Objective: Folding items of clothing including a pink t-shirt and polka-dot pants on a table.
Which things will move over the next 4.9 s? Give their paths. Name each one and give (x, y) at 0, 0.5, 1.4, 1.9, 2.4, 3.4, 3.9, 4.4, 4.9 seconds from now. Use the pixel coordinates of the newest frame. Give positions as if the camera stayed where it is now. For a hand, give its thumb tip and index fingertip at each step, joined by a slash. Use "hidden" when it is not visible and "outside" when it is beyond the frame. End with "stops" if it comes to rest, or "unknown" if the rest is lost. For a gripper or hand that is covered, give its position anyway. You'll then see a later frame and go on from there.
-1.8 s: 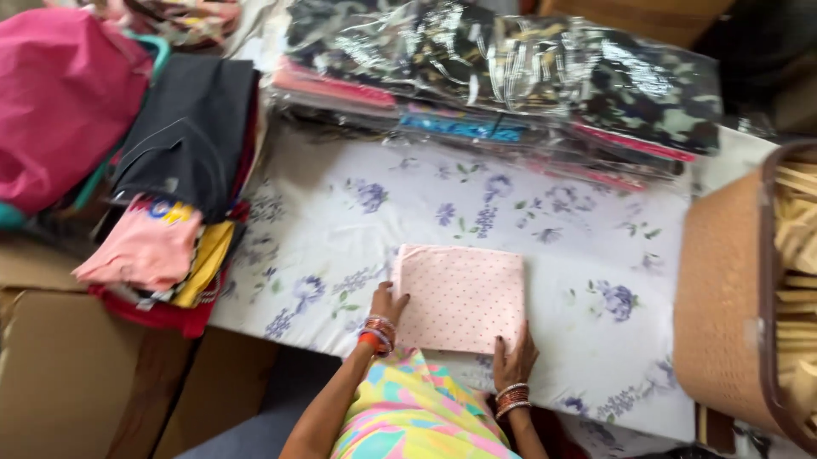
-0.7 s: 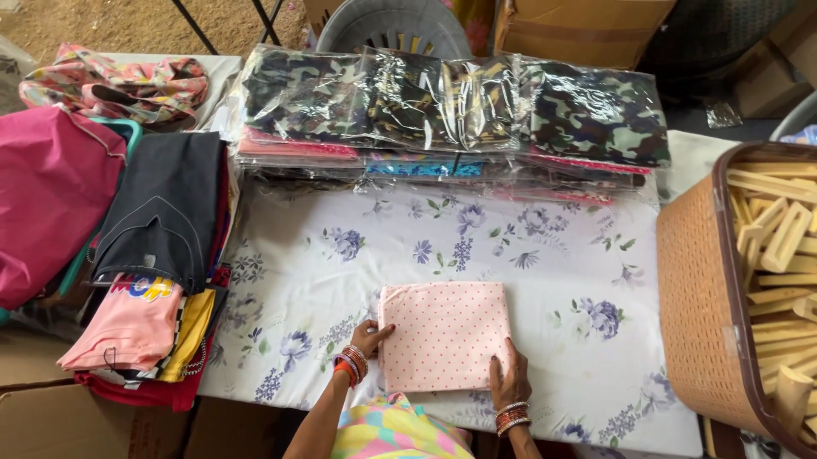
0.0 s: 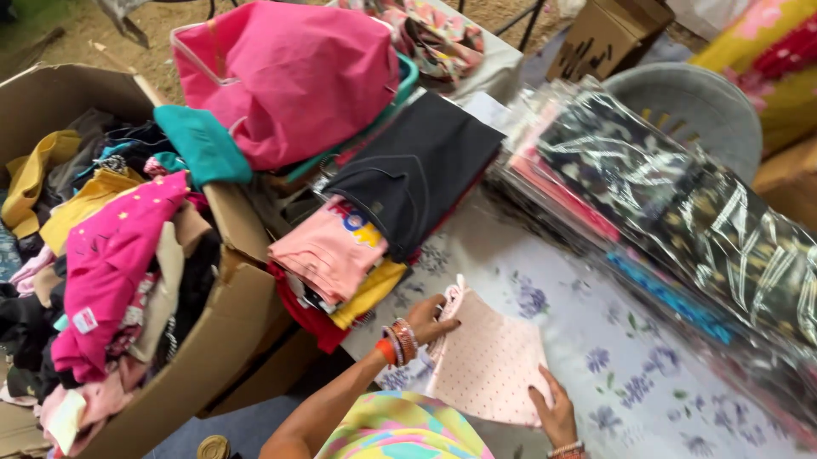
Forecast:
pale pink polka-dot pants: (489, 360) (444, 136) (354, 178) (363, 168) (436, 135) (445, 157) stops
bright pink t-shirt: (112, 261) (112, 261) (112, 261) (112, 261) (112, 261) (112, 261) (166, 267) (141, 287) (413, 332)
left hand: (457, 326)/(447, 307) (410, 205)/(398, 196) (333, 264)/(317, 257) (351, 242)/(341, 233) (422, 201)/(406, 201) (296, 230)/(291, 220) (210, 257)/(184, 273) (186, 257)/(166, 256) (341, 248)/(336, 243)
right hand: (532, 389)/(543, 368) (514, 172)/(517, 147) (416, 196)/(408, 177) (429, 183)/(418, 166) (474, 168)/(480, 146) (466, 341)/(467, 315) (473, 357)/(476, 333) (497, 398)/(502, 375) (538, 430)/(542, 408)

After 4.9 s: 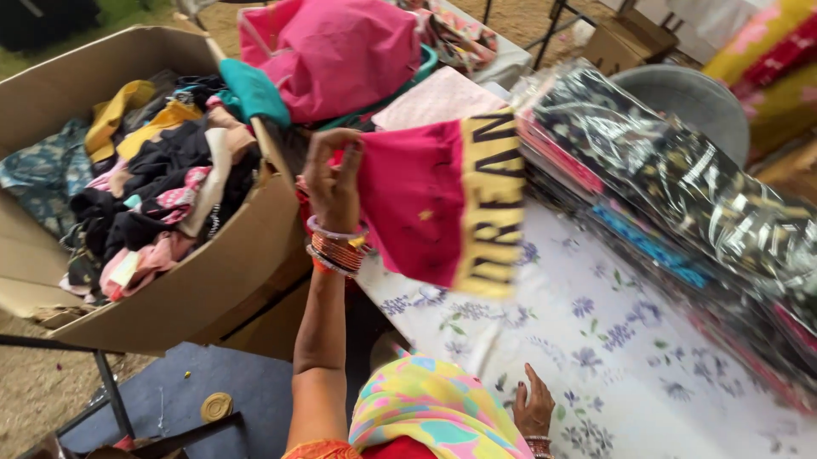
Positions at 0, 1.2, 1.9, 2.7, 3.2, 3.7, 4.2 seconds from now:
bright pink t-shirt: (428, 201) (717, 229) (795, 329) (720, 393) outside (654, 366) (565, 297)
left hand: (363, 144)/(361, 137) (731, 202)/outside (767, 288)/(812, 243) (641, 243)/(674, 231) outside (505, 281)/(514, 294) (447, 270)/(445, 273)
right hand: (522, 383)/(528, 363) (632, 316)/(688, 319) outside outside outside (735, 309)/(784, 314) (599, 396)/(629, 399)

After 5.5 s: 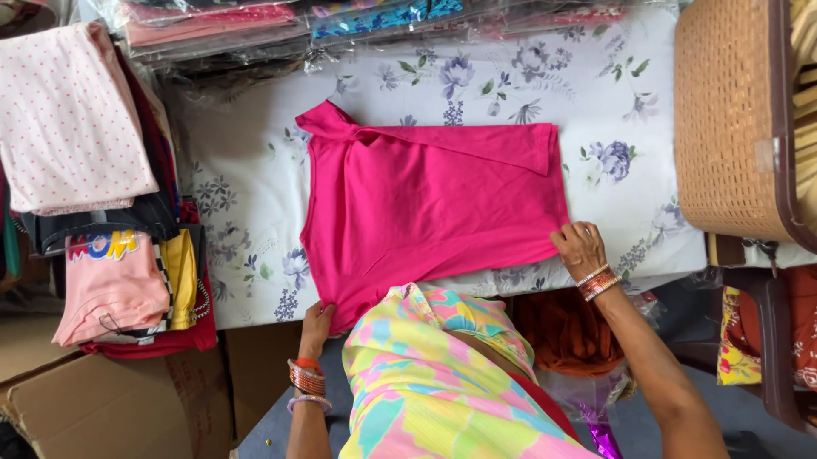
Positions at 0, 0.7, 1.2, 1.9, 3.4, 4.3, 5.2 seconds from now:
bright pink t-shirt: (431, 207) (428, 205) (439, 205) (447, 173) (427, 169) (419, 169) (417, 179)
left hand: (331, 303)/(337, 302) (319, 191)/(300, 172) (328, 149)/(312, 122) (305, 108)/(284, 86) (305, 244)/(299, 252) (338, 279)/(320, 283) (324, 296)/(319, 297)
right hand: (566, 239)/(557, 236) (523, 183)/(526, 159) (541, 131)/(541, 128) (534, 79)/(546, 60) (479, 195)/(483, 162) (541, 240)/(543, 227) (564, 241)/(553, 237)

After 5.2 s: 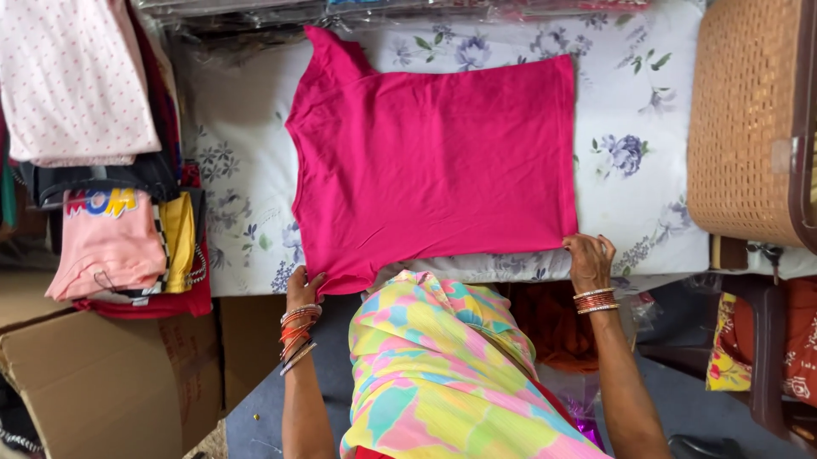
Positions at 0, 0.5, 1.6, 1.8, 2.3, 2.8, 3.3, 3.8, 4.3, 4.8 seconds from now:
bright pink t-shirt: (434, 163) (441, 165) (441, 165) (445, 166) (450, 168) (446, 164) (439, 152) stops
left hand: (325, 272)/(320, 272) (376, 211)/(356, 189) (312, 155)/(304, 152) (308, 120)/(296, 116) (310, 111)/(309, 109) (313, 109)/(311, 100) (419, 158)/(413, 129) (375, 86)/(357, 61) (428, 132)/(409, 102) (313, 130)/(288, 112)
right hand: (579, 245)/(567, 240) (479, 237)/(489, 206) (505, 178)/(528, 148) (510, 174)/(529, 145) (519, 177)/(537, 148) (519, 183)/(539, 154) (426, 172)/(434, 140) (558, 87)/(592, 62) (528, 88)/(561, 65) (547, 144)/(575, 119)

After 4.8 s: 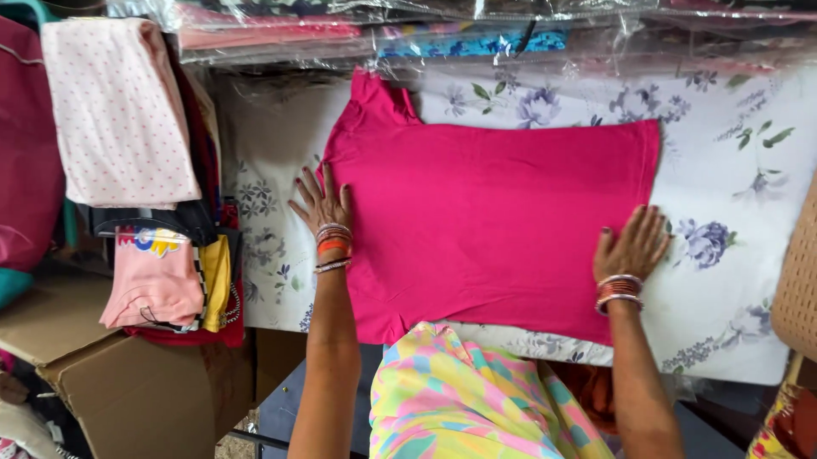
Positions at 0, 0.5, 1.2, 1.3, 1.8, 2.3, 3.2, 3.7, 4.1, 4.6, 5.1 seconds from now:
left hand: (348, 185)/(325, 164) (419, 224)/(403, 194) (344, 276)/(325, 255) (353, 277)/(332, 252) (380, 264)/(364, 240) (341, 262)/(323, 241) (327, 252)/(320, 270) (319, 251)/(311, 261) (375, 267)/(349, 246) (364, 283)/(339, 256) (396, 276)/(375, 249)
right hand: (597, 225)/(632, 201) (559, 233)/(590, 209) (591, 272)/(625, 247) (586, 266)/(620, 243) (470, 271)/(478, 238) (572, 267)/(602, 243) (586, 292)/(613, 264) (584, 294)/(610, 268) (562, 286)/(591, 261) (561, 305)/(592, 283) (525, 296)/(553, 268)

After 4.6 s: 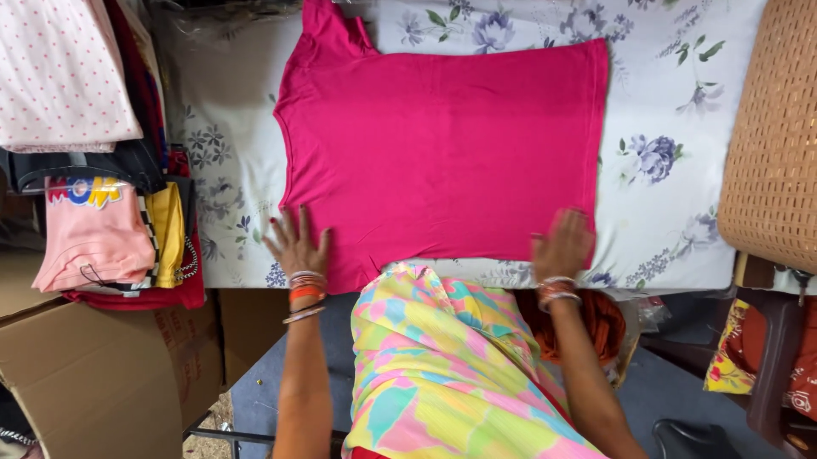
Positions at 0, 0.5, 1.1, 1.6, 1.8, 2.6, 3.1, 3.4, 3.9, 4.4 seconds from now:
left hand: (335, 229)/(308, 203) (368, 219)/(344, 192) (343, 167)/(320, 143) (421, 145)/(405, 112) (339, 109)/(310, 88) (407, 164)/(386, 128) (340, 230)/(310, 210) (328, 255)/(291, 253) (333, 279)/(322, 288) (313, 241)/(307, 225)
right hand: (531, 235)/(558, 210) (496, 229)/(521, 198) (574, 162)/(604, 136) (455, 166)/(458, 132) (519, 102)/(541, 70) (486, 159)/(515, 123) (567, 224)/(604, 204) (565, 233)/(602, 212) (508, 261)/(530, 230) (487, 253)/(504, 216)

